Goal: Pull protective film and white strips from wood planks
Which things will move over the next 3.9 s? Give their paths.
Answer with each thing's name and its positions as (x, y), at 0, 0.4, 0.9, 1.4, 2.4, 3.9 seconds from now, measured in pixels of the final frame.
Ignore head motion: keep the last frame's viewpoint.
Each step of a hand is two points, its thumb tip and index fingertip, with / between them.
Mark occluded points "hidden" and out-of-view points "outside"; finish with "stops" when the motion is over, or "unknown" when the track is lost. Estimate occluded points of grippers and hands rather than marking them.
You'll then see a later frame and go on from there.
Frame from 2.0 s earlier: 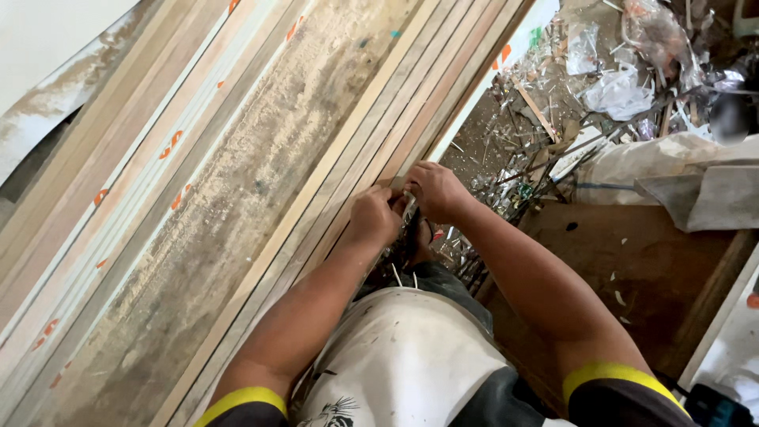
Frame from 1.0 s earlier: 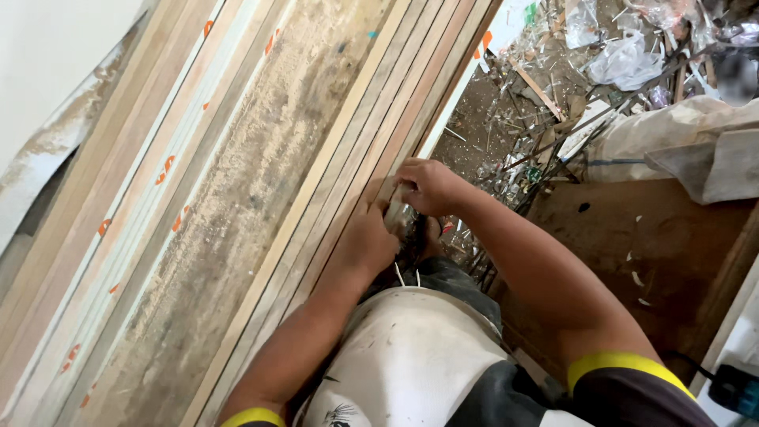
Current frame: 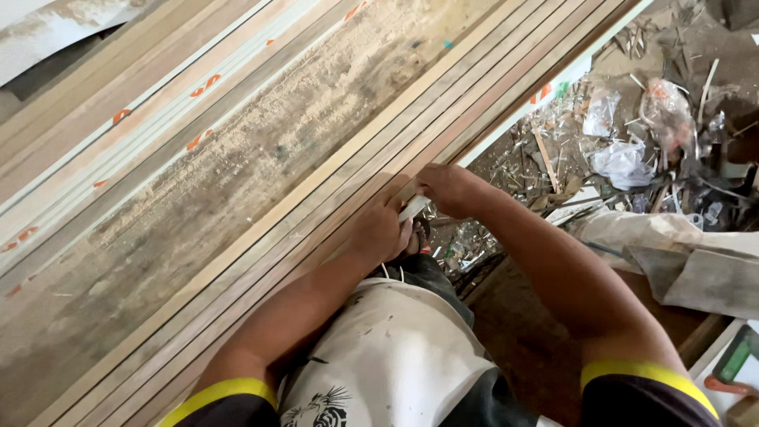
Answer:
long wood plank with white edge strip: (414, 199) (406, 206) (413, 202) (418, 199) (435, 178) (420, 193)
left hand: (413, 218)/(407, 203) (410, 221)/(404, 205) (410, 223)/(405, 208) (407, 217)/(402, 207) (420, 191)/(414, 200) (422, 208)/(417, 194)
right hand: (423, 192)/(423, 192) (427, 205)/(433, 206) (432, 198)/(431, 196) (439, 192)/(436, 191) (440, 190)/(435, 192) (430, 191)/(433, 198)

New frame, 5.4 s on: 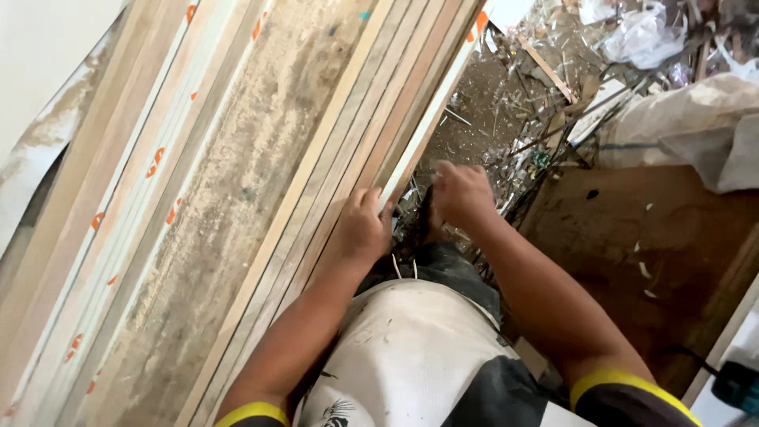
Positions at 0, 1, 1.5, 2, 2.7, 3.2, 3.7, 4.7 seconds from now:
long wood plank with white edge strip: (389, 186) (386, 193) (389, 191) (389, 181) (386, 188) (389, 189) (389, 188) (400, 171)
left hand: (390, 207)/(380, 191) (389, 209)/(376, 194) (395, 202)/(375, 192) (388, 189)/(389, 198) (390, 202)/(375, 199) (390, 206)/(379, 200) (391, 207)/(380, 200) (392, 195)/(380, 195)
right hand: (431, 181)/(431, 172) (391, 175)/(398, 174) (402, 174)/(403, 171) (404, 175)/(397, 172) (403, 178)/(403, 173) (410, 180)/(404, 174) (407, 177)/(407, 174) (427, 119)/(426, 118)

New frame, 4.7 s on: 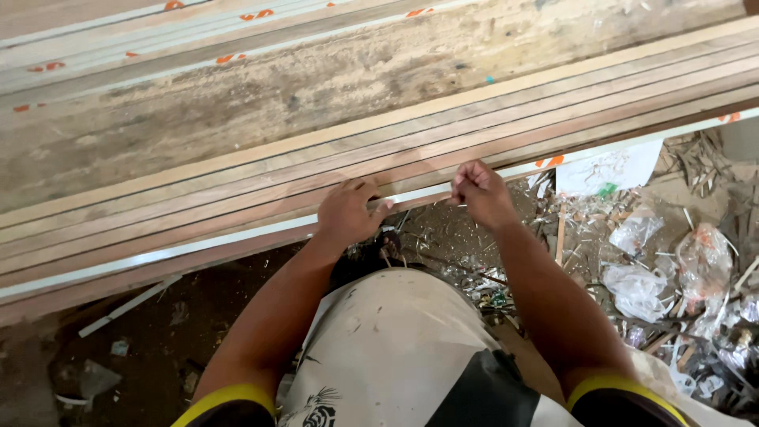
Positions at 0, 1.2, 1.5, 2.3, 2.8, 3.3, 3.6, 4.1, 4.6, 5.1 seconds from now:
long wood plank with white edge strip: (409, 193) (436, 188) (439, 186) (436, 190) (430, 188) (430, 189) (430, 189) (399, 186) (370, 191) (369, 191)
left hand: (388, 202)/(379, 195) (429, 199)/(429, 195) (426, 196)/(423, 193) (429, 183)/(418, 188) (412, 200)/(397, 196) (419, 230)/(411, 233) (412, 215)/(410, 196) (368, 201)/(367, 189) (361, 203)/(354, 188) (351, 192)/(345, 189)
right hand: (461, 179)/(462, 177) (447, 186)/(452, 186) (447, 185)/(450, 187) (447, 187)/(444, 191) (479, 171)/(475, 174) (522, 227)/(517, 223) (516, 234)/(516, 230) (423, 191)/(424, 177) (396, 191)/(398, 196) (383, 186)/(389, 194)

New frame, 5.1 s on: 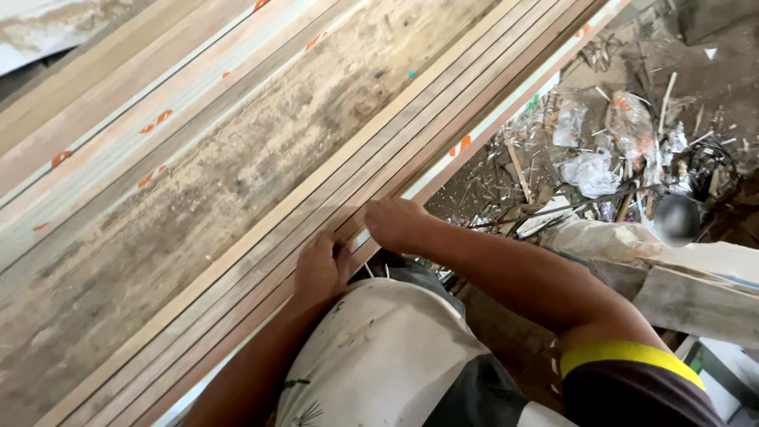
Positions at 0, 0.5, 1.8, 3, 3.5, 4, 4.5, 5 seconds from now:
long wood plank with white edge strip: (362, 235) (364, 231) (362, 234) (366, 229) (381, 221) (378, 219) (387, 211) (394, 207)
left hand: (350, 248)/(342, 246) (348, 246)/(343, 244) (398, 270)/(387, 250) (396, 262)/(386, 260) (379, 236)/(373, 229) (393, 221)/(389, 220) (392, 215)/(385, 223) (398, 212)/(395, 218)
right hand: (375, 226)/(383, 229) (400, 227)/(387, 221) (374, 219)/(385, 223) (386, 220)/(387, 219) (400, 210)/(404, 212) (389, 205)/(391, 207) (401, 204)/(392, 197) (399, 207)/(401, 209)

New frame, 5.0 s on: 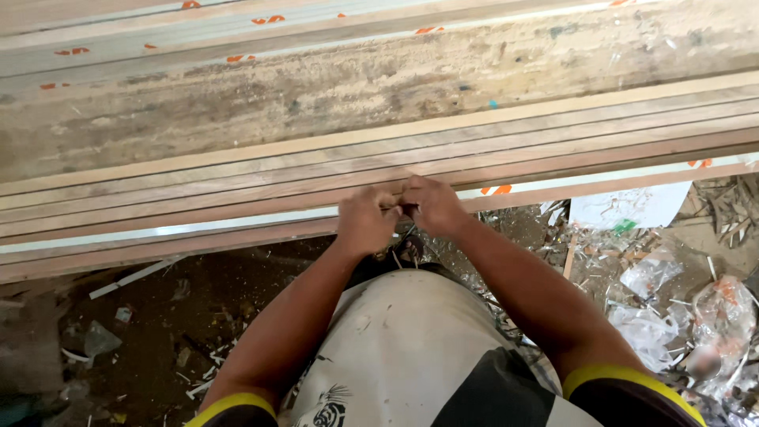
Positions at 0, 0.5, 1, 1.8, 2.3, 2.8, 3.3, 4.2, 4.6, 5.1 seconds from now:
long wood plank with white edge strip: (400, 202) (404, 201) (424, 199) (435, 198) (440, 197) (446, 197) (451, 198) (435, 198) (442, 201) (499, 195)
left hand: (394, 201)/(389, 206) (395, 211)/(393, 201) (418, 211)/(414, 200) (426, 209)/(425, 204) (434, 206)/(429, 205) (436, 202)/(435, 208) (445, 203)/(440, 203) (418, 217)/(408, 216) (430, 211)/(428, 207) (410, 204)/(408, 208)
right hand: (404, 204)/(404, 208) (428, 197)/(428, 197) (435, 202)/(441, 188) (446, 209)/(451, 216) (448, 200)/(446, 200) (450, 193)/(448, 190) (452, 202)/(447, 204) (448, 205)/(452, 202) (459, 202)/(456, 203) (479, 191)/(477, 190)

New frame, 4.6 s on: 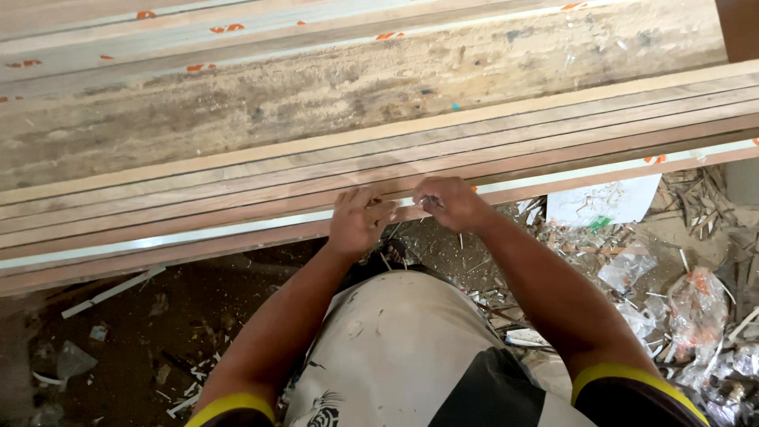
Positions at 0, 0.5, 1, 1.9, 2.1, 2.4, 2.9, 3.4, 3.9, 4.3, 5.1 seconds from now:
long wood plank with white edge strip: (403, 202) (458, 194) (458, 194) (458, 194) (458, 194) (458, 194) (458, 194) (458, 194) (458, 194) (439, 186) (448, 188)
left hand: (394, 212)/(393, 208) (373, 206)/(372, 210) (373, 269)/(356, 274) (447, 197)/(443, 197) (450, 187)/(442, 198) (457, 186)/(446, 196) (448, 217)/(434, 221) (432, 251)/(445, 243) (421, 211)/(426, 206) (432, 195)/(429, 187) (437, 198)/(437, 198)
right hand: (422, 202)/(419, 203) (440, 191)/(438, 189) (456, 182)/(459, 180) (468, 168)/(472, 166) (469, 186)/(473, 173) (460, 199)/(454, 196) (470, 216)/(463, 207) (487, 249)/(505, 236) (450, 189)/(454, 195) (453, 197)/(455, 196) (453, 194)/(451, 190)

